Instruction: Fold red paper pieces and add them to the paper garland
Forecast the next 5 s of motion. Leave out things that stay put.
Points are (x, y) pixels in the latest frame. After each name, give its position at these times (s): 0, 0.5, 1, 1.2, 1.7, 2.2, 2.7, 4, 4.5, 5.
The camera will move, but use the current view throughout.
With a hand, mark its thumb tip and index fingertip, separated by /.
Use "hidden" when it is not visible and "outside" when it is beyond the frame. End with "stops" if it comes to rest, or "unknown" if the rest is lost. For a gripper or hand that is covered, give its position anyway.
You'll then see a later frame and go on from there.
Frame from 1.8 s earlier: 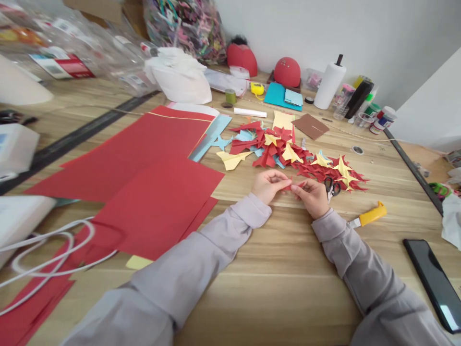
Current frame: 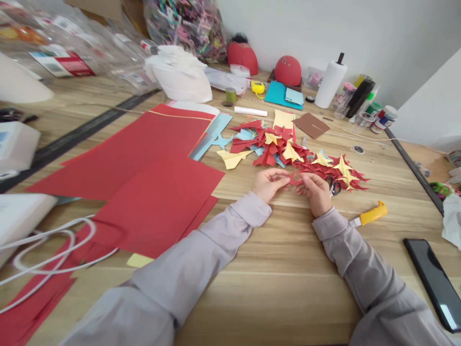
small red folded paper piece: (295, 181) (295, 180) (291, 181) (291, 182) (294, 177) (298, 191) (296, 189) (296, 189) (294, 189) (290, 186)
left hand: (293, 179)/(289, 174) (297, 183)/(291, 173) (297, 186)/(290, 176) (296, 187)/(291, 179) (290, 171)/(290, 173) (303, 199)/(297, 187) (297, 193)/(292, 187) (306, 194)/(300, 188) (306, 192)/(300, 187) (299, 187)/(292, 186)
right hand: (303, 176)/(300, 177) (296, 183)/(301, 170) (292, 188)/(299, 175) (292, 189)/(298, 179) (297, 183)/(301, 183) (302, 190)/(300, 192) (300, 193)/(302, 183) (313, 196)/(314, 183) (315, 195)/(311, 184) (311, 197)/(306, 195)

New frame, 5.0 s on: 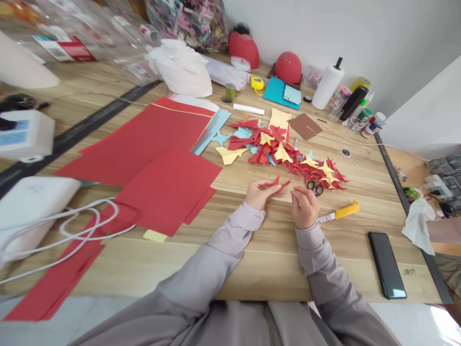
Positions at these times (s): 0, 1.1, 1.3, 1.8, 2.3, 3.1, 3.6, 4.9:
small red folded paper piece: (276, 185) (281, 188) (280, 189) (280, 188) (280, 189) (281, 192) (283, 192) (281, 185)
left hand: (283, 187)/(278, 184) (285, 192)/(283, 189) (287, 195)/(284, 190) (286, 194)/(284, 190) (287, 194)/(284, 189) (281, 185)/(280, 183) (284, 190)/(279, 180) (274, 186)/(279, 178)

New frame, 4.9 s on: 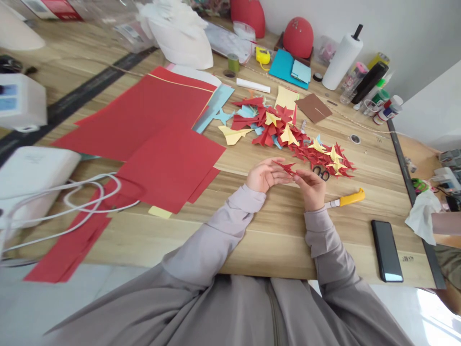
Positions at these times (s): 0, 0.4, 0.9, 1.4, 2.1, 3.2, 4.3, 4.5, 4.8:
left hand: (279, 168)/(285, 160) (291, 180)/(287, 173) (290, 180)/(286, 175) (290, 180)/(287, 176) (291, 180)/(286, 174) (290, 180)/(285, 174) (289, 177)/(284, 171) (290, 178)/(285, 172) (289, 180)/(287, 175)
right hand: (294, 177)/(296, 172) (292, 181)/(293, 174) (292, 180)/(291, 176) (293, 180)/(291, 178) (293, 180)/(290, 179) (294, 178)/(295, 173) (298, 173)/(296, 187) (299, 172)/(295, 177) (288, 184)/(291, 172)

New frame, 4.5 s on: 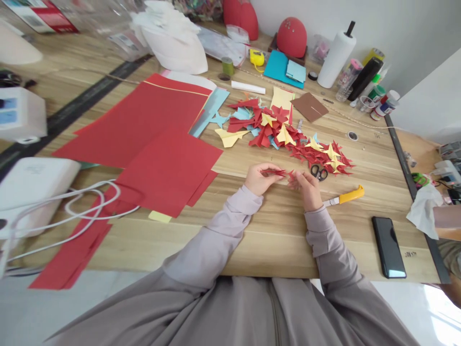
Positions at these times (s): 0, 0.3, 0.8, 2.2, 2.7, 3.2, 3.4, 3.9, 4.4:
left hand: (287, 178)/(282, 172) (286, 180)/(285, 175) (289, 182)/(287, 182) (285, 178)/(286, 176) (286, 183)/(285, 172) (289, 183)/(287, 176) (289, 184)/(288, 178) (290, 181)/(290, 173) (286, 178)/(284, 168)
right hand: (296, 171)/(292, 177) (285, 184)/(288, 172) (287, 181)/(286, 180) (287, 182)/(285, 181) (293, 178)/(292, 174) (289, 181)/(286, 179) stops

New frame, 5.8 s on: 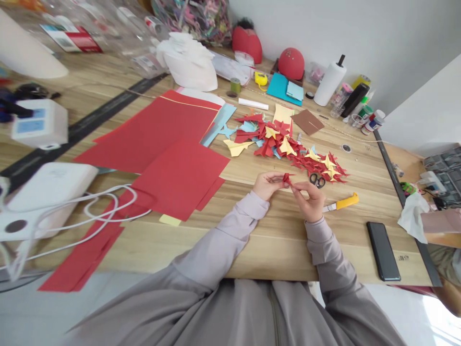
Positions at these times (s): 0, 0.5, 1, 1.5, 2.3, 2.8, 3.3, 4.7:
black-handled scissors: (316, 182) (316, 182) (314, 190) (311, 195) (306, 191) (306, 191) (306, 191) (311, 193)
left hand: (290, 186)/(287, 177) (291, 185)/(287, 177) (289, 184)/(286, 176) (290, 182)/(285, 176) (294, 185)/(291, 181) (294, 179)/(291, 185) (296, 181)/(291, 185) (294, 188)/(292, 181)
right hand: (295, 190)/(293, 188) (312, 186)/(309, 184) (318, 194)/(309, 189) (319, 197)/(310, 189) (295, 183)/(291, 181) (296, 183)/(291, 183) (295, 184)/(293, 186) (322, 196)/(315, 189)

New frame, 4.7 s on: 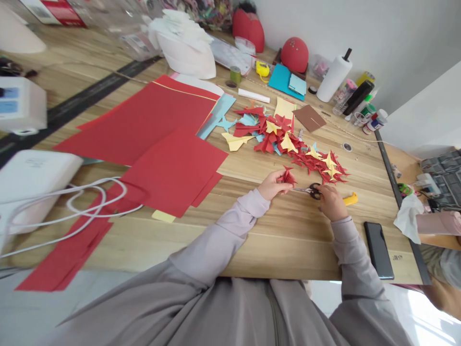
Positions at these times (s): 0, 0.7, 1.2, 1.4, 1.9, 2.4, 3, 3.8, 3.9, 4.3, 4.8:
small red folded paper piece: (288, 177) (282, 169) (282, 169) (283, 171) (286, 173) (286, 176) stops
black-handled scissors: (310, 191) (311, 189) (301, 205) (297, 205) (298, 203) (299, 207) stops
left hand: (295, 186)/(293, 180) (289, 174)/(289, 175) (288, 175)/(290, 176) (290, 176)/(291, 177) (293, 178)/(291, 180) (292, 181)/(292, 181) (293, 182)/(292, 182) stops
right hand: (322, 195)/(314, 188) (312, 201)/(311, 191) (306, 206)/(291, 209) (301, 205)/(288, 211) (302, 202)/(288, 208) (301, 208)/(289, 211) (301, 209)/(291, 213) (302, 209)/(290, 214) stops

